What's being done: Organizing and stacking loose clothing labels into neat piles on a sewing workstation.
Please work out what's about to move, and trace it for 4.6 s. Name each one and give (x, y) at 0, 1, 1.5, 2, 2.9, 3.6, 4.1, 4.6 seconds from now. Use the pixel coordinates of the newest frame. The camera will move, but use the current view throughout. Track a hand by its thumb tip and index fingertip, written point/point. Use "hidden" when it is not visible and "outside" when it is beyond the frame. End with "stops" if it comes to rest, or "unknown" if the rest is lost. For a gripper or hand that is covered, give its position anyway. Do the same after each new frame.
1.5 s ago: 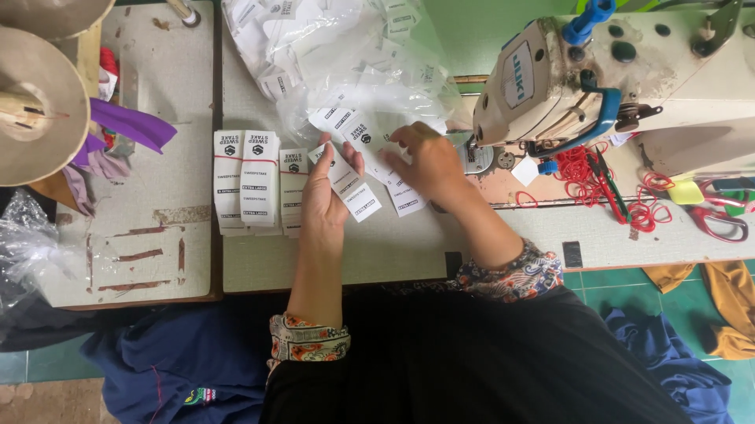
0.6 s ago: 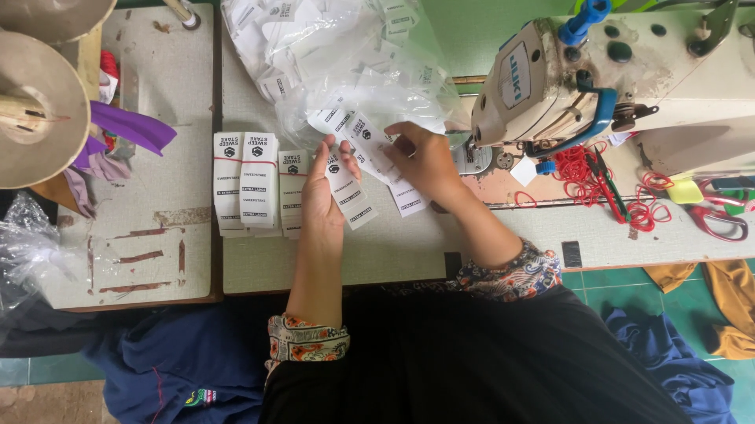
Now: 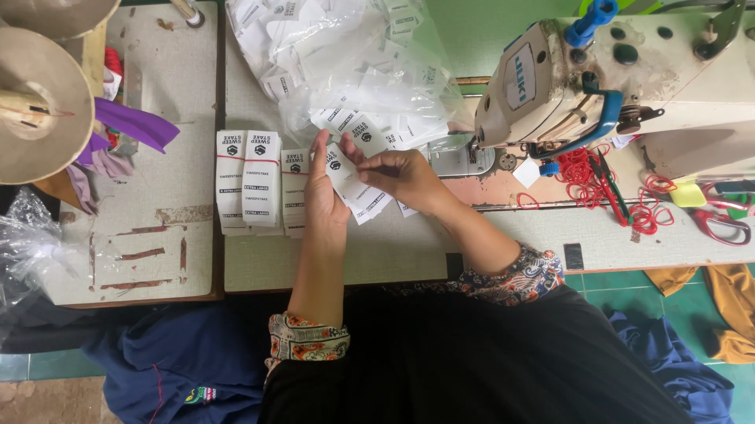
white printed clothing label: hidden (381, 154) (375, 153) (370, 151) (356, 191) hidden hidden hidden
left hand: (319, 139)/(328, 131) (334, 153)/(332, 138) (340, 149)/(335, 140) (362, 145)/(346, 141) (327, 140)/(344, 143) (319, 142)/(328, 135) (326, 146)/(323, 136) (364, 148)/(345, 137)
right hand: (363, 176)/(360, 171) (389, 164)/(402, 152) (393, 155)/(394, 152) (393, 174)/(377, 149) (377, 152)/(374, 156) (382, 160)/(376, 147) (384, 163)/(385, 153) (384, 164)/(383, 152)

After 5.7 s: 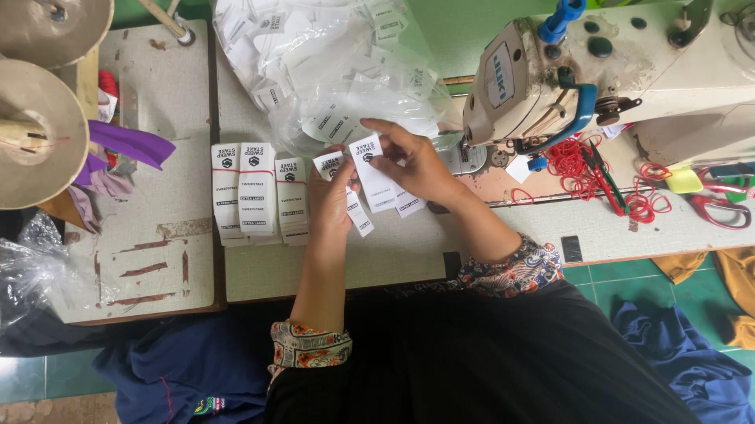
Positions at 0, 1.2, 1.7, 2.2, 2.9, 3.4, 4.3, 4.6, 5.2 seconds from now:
white printed clothing label: (375, 173) (386, 170) (375, 174) (363, 181) (366, 177) (346, 191) hidden hidden hidden
white printed clothing label: hidden hidden hidden hidden hidden hidden (394, 173) (387, 169) (366, 199)
left hand: (359, 155)/(344, 147) (360, 161)/(344, 145) (348, 152)/(334, 145) (338, 154)/(327, 136) (327, 149)/(351, 137) (311, 150)/(321, 135) (331, 155)/(323, 141) (334, 154)/(329, 145) (341, 152)/(346, 143)
right hand: (372, 164)/(362, 127) (376, 156)/(367, 138) (372, 172)/(369, 165) (358, 165)/(359, 170) (364, 163)/(360, 153) (356, 172)/(360, 138) (383, 164)/(392, 144) (383, 158)/(386, 142) (358, 169)/(363, 164)

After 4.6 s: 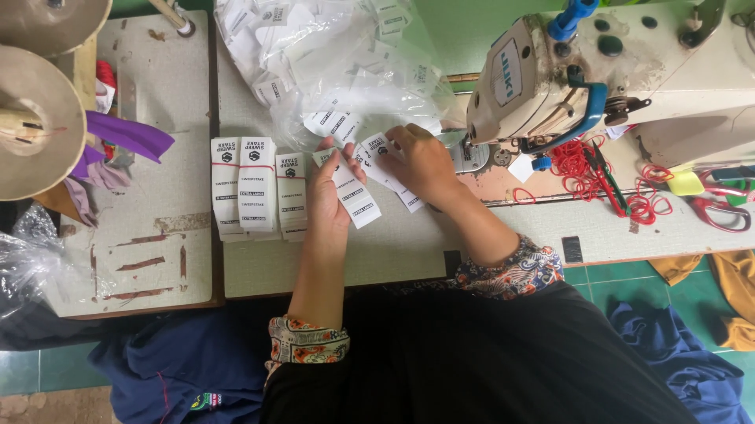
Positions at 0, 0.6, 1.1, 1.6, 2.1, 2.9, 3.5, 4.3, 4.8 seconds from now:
white printed clothing label: (390, 166) (368, 196) (355, 195) hidden hidden hidden hidden hidden hidden
left hand: (337, 150)/(331, 140) (344, 148)/(349, 138) (328, 152)/(327, 139) (334, 155)/(334, 143) (337, 153)/(334, 142) (354, 151)/(342, 142) (370, 156)/(351, 145) stops
right hand: (387, 155)/(389, 139) (362, 165)/(367, 160) (388, 158)/(394, 141) (387, 165)/(390, 144) (386, 166)/(391, 147) (387, 149)/(387, 148) (384, 156)/(378, 136) stops

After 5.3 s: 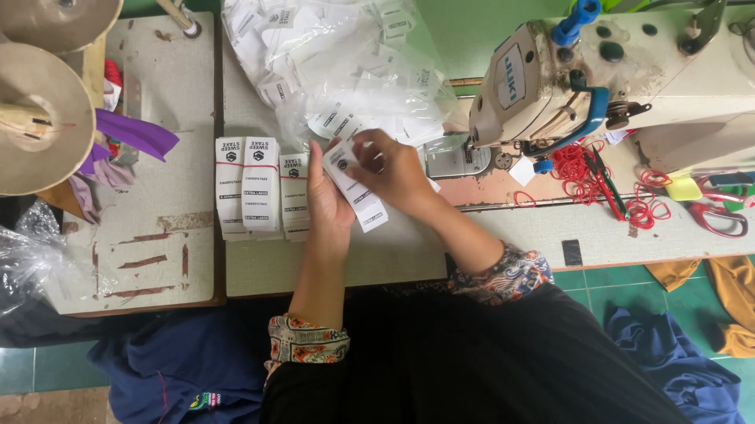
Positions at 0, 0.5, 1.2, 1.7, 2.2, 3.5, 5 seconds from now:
small stack of white clothing labels: (357, 194) (351, 181) (349, 193) (359, 199) (353, 214) (359, 216) (353, 223)
white printed clothing label: hidden hidden hidden hidden (389, 180) (355, 197) (367, 197)
left hand: (313, 140)/(339, 136) (335, 150)/(328, 134) (319, 152)/(326, 150) (323, 162)/(338, 156) (343, 179)/(329, 162) (315, 164)/(344, 151) (323, 165)/(336, 155)
right hand: (351, 175)/(353, 143) (365, 194)/(361, 161) (383, 171)/(387, 144) (376, 239)/(359, 206) (393, 189)/(396, 150) (352, 172)/(341, 164) (362, 173)/(349, 167)

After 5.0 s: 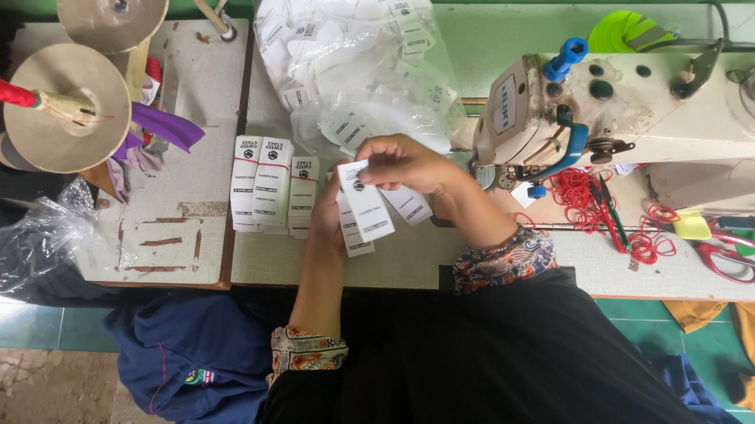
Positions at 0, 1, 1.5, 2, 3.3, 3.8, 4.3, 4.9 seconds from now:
small stack of white clothing labels: (353, 224) (350, 215) (351, 216) (357, 215) (352, 214) (352, 200) (356, 210) (361, 205)
white printed clothing label: hidden (397, 190) (397, 190) (398, 187) (351, 211) hidden hidden hidden
left hand: (330, 167)/(344, 158) (341, 175)/(339, 165) (347, 175)/(341, 166) (351, 168)/(346, 164) (322, 170)/(336, 163) (329, 166)/(331, 151) (357, 173)/(338, 158) (375, 176)/(350, 154)
right hand: (363, 178)/(352, 170) (389, 175)/(379, 154) (388, 176)/(378, 154) (383, 162)/(380, 161) (388, 167)/(381, 151) (357, 202)/(355, 161) (387, 172)/(384, 151) (388, 163)/(383, 158)

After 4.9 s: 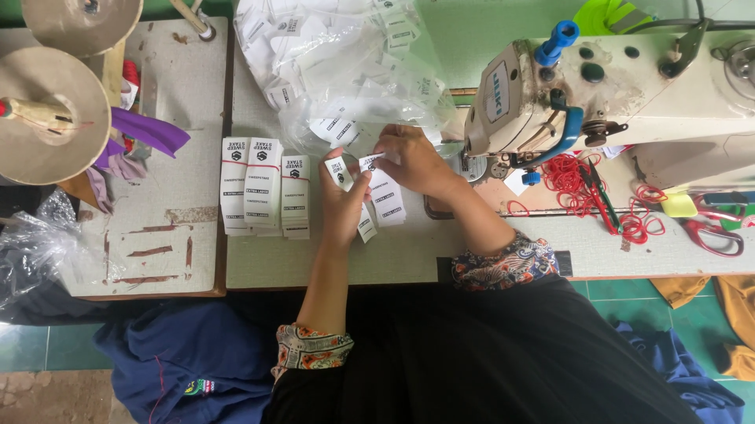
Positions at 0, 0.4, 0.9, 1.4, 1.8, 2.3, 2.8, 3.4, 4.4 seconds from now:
white printed clothing label: (381, 183) (371, 174) (371, 175) (369, 176) (372, 176) (371, 176) (356, 183) (346, 194) hidden
left hand: (366, 173)/(339, 152) (360, 169)/(336, 150) (361, 171)/(336, 150) (361, 172)/(336, 149) (363, 171)/(339, 148) (362, 171)/(338, 149) (319, 151)/(356, 136) (318, 161)/(325, 148) (340, 167)/(334, 157)
right hand: (378, 159)/(372, 154) (379, 165)/(370, 157) (376, 162)/(367, 159) (376, 162)/(367, 161) (375, 157)/(367, 157) (375, 158)/(370, 161) (357, 175)/(353, 137) (367, 240)/(327, 182) (380, 175)/(378, 145)

